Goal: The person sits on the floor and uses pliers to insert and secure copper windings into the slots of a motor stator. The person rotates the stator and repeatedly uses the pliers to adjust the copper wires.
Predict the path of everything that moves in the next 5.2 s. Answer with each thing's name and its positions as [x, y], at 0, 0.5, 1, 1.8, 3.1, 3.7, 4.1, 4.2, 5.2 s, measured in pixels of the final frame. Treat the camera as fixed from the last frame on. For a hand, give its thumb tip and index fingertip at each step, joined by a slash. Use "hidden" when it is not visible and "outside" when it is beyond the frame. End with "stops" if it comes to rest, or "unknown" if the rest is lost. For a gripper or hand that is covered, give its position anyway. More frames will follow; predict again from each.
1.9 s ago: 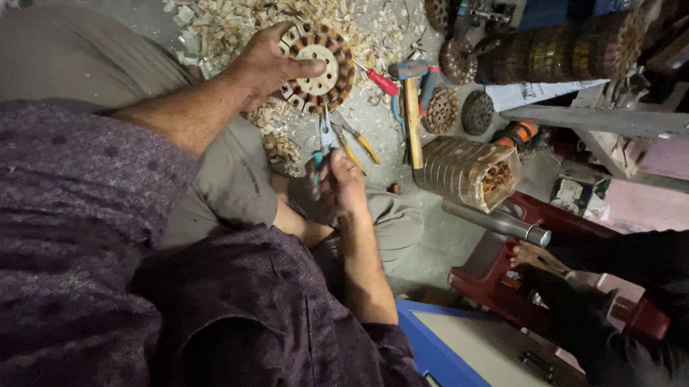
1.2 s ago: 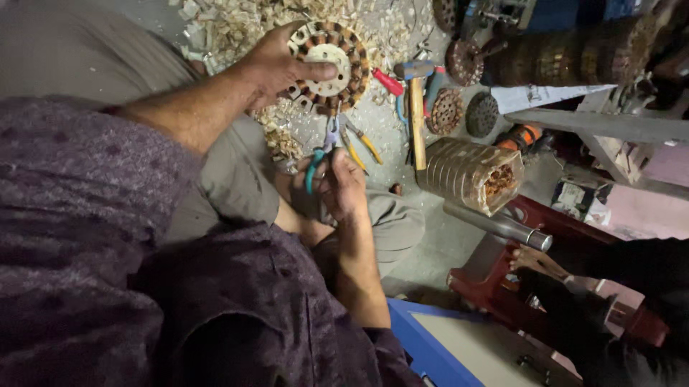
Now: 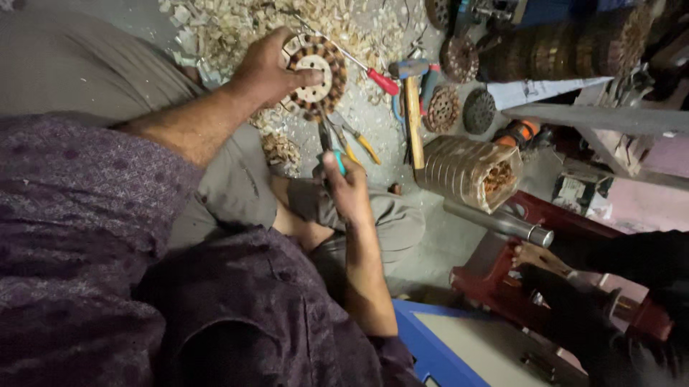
round motor stator with copper windings: [311, 77] [316, 80] [306, 73] [313, 70] [331, 80] [338, 93] [334, 96] [334, 97] [321, 65]
teal-handled needle-nose pliers: [328, 147] [318, 149] [379, 163] [409, 171] [324, 157] [322, 168] [328, 171] [327, 171] [473, 193]
left hand: [324, 77]/[294, 21] [323, 88]/[316, 40] [309, 80]/[292, 43] [323, 78]/[313, 53] [330, 86]/[320, 64] [340, 95]/[343, 75] [336, 94]/[325, 69] [335, 99]/[332, 80] [321, 69]/[319, 52]
right hand: [326, 155]/[320, 172] [335, 156]/[319, 170] [368, 173]/[368, 177] [399, 178]/[393, 172] [340, 163]/[324, 186] [337, 167]/[324, 195] [330, 182]/[318, 197] [327, 183]/[313, 198] [493, 197]/[478, 187]

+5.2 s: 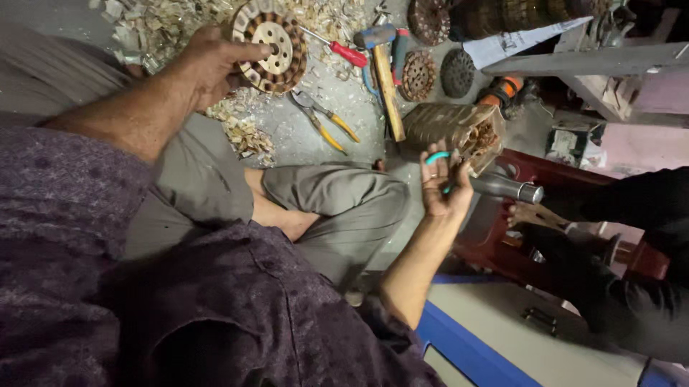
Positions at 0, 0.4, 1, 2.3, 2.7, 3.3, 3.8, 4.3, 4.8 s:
round motor stator with copper windings: [270, 47] [268, 51] [271, 53] [284, 75] [285, 79] [283, 73] [286, 73] [266, 60] [265, 51]
teal-handled needle-nose pliers: [452, 161] [330, 146] [295, 135] [286, 168] [295, 158] [282, 151] [287, 146] [376, 156] [470, 178]
left hand: [270, 51]/[267, 34] [274, 57]/[259, 38] [278, 63]/[270, 39] [273, 80]/[301, 69] [287, 90]/[284, 68] [284, 84]/[283, 59] [286, 87]/[279, 63] [272, 70]/[253, 42] [270, 59]/[254, 26]
right hand: [472, 162]/[456, 154] [328, 156]/[318, 155] [292, 143]/[286, 151] [299, 158]/[287, 194] [290, 169]/[299, 186] [287, 162]/[275, 176] [296, 149]/[288, 174] [363, 165]/[362, 167] [457, 191]/[461, 193]

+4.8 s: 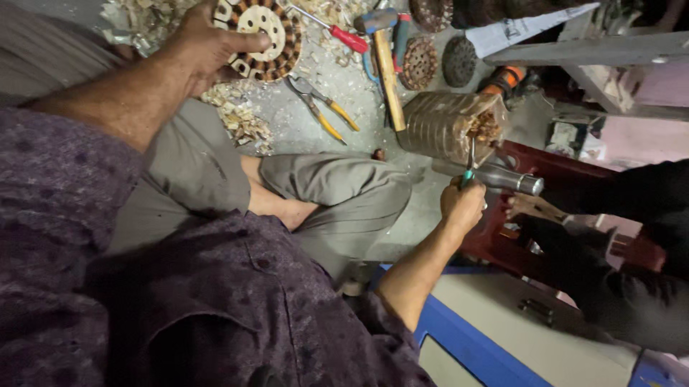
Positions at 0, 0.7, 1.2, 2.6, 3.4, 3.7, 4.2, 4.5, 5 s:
round motor stator with copper windings: [258, 34] [260, 38] [269, 46] [298, 66] [281, 51] [278, 56] [266, 50] [259, 47] [265, 39]
teal-handled needle-nose pliers: [470, 169] [294, 130] [286, 128] [290, 157] [282, 133] [283, 132] [327, 152] [508, 169] [417, 151]
left hand: [264, 43]/[247, 8] [269, 43]/[251, 15] [275, 50]/[261, 23] [288, 63]/[260, 30] [281, 54]/[260, 25] [281, 59]/[274, 34] [274, 53]/[252, 27] [268, 45]/[249, 13] [273, 46]/[259, 14]
right hand: [457, 182]/[461, 184] [292, 141]/[286, 146] [284, 134]/[275, 153] [303, 143]/[292, 179] [289, 146]/[275, 155] [300, 138]/[287, 161] [320, 164]/[319, 171] [481, 172]/[492, 170] [406, 159]/[405, 160]

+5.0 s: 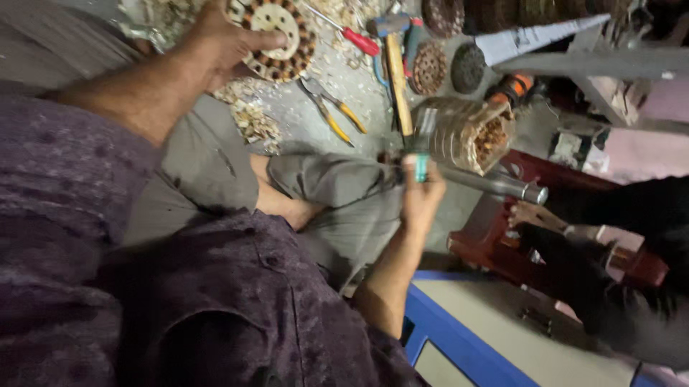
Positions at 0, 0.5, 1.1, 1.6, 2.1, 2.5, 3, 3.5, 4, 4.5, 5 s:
round motor stator with copper windings: [272, 33] [276, 38] [291, 56] [291, 50] [281, 47] [288, 49] [296, 75] [292, 72] [278, 59] [274, 44] [277, 48]
teal-handled needle-nose pliers: [421, 153] [306, 131] [300, 134] [297, 135] [295, 118] [293, 119] [301, 165] [303, 151] [313, 144] [320, 131] [302, 121]
left hand: [281, 40]/[267, 8] [284, 49]/[267, 9] [293, 66]/[265, 7] [292, 58]/[291, 24] [291, 54]/outside [294, 50]/[281, 22] [291, 69]/[316, 50] [301, 76]/[292, 42] [288, 61]/[274, 36] [277, 43]/[263, 28] [281, 58]/[272, 35]
right hand: [410, 160]/[409, 162] [304, 140]/[299, 144] [301, 139]/[294, 161] [316, 133]/[291, 151] [284, 127]/[298, 143] [303, 122]/[283, 143] [313, 154]/[299, 192] [303, 162]/[295, 174] [330, 166]/[305, 159] [309, 150]/[318, 135] [290, 139]/[293, 140]

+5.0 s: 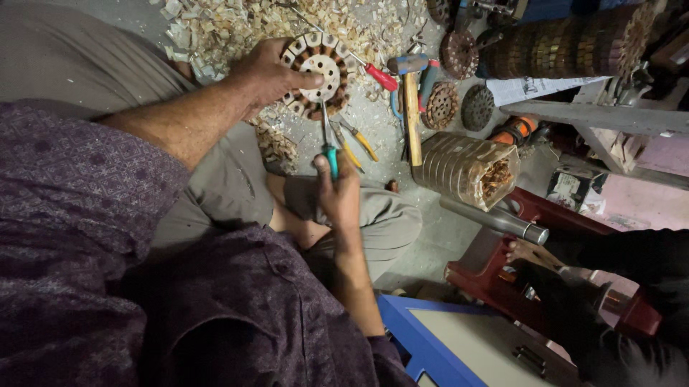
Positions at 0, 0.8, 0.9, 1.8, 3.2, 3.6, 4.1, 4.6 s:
round motor stator with copper windings: [315, 76] [311, 69] [312, 68] [309, 70] [299, 70] [304, 70] [308, 71] [314, 79]
teal-handled needle-nose pliers: [328, 145] [491, 211] [492, 207] [343, 142] [322, 141] [331, 145] [329, 138] [368, 172]
left hand: [319, 86]/[312, 64] [317, 66]/[317, 54] [315, 61]/[316, 51] [316, 68]/[309, 51] [306, 68]/[295, 52] [312, 69]/[306, 54] [318, 85]/[313, 61] [317, 86]/[291, 36]
right hand: [316, 160]/[318, 161] [486, 217]/[497, 217] [480, 220]/[489, 223] [338, 161]/[349, 143] [310, 155]/[306, 162] [320, 160]/[335, 148] [315, 147]/[328, 150] [381, 186]/[360, 187]

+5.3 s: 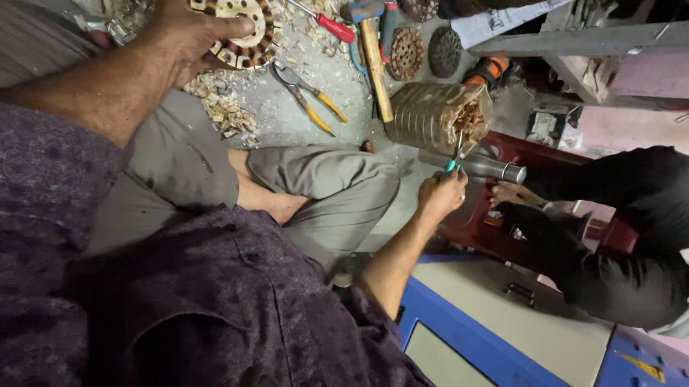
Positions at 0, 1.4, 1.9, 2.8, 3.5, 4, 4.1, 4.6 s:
round motor stator with copper windings: [237, 24] [239, 27] [237, 22] [264, 24] [270, 41] [240, 15] [242, 12] [241, 9]
teal-handled needle-nose pliers: [455, 159] [279, 104] [278, 102] [306, 97] [309, 119] [447, 144] [485, 165] [474, 172]
left hand: [250, 26]/[237, 1] [249, 15]/outside [243, 24]/[229, 4] [263, 24]/outside [273, 39]/[252, 2] [250, 27]/outside [243, 27]/outside [249, 20]/outside
right hand: [441, 177]/[451, 171] [271, 125]/[286, 111] [264, 116]/[274, 119] [315, 103]/[299, 121] [306, 126]/[298, 137] [429, 147]/[431, 150] [468, 159]/[478, 159] [459, 184]/[467, 180]

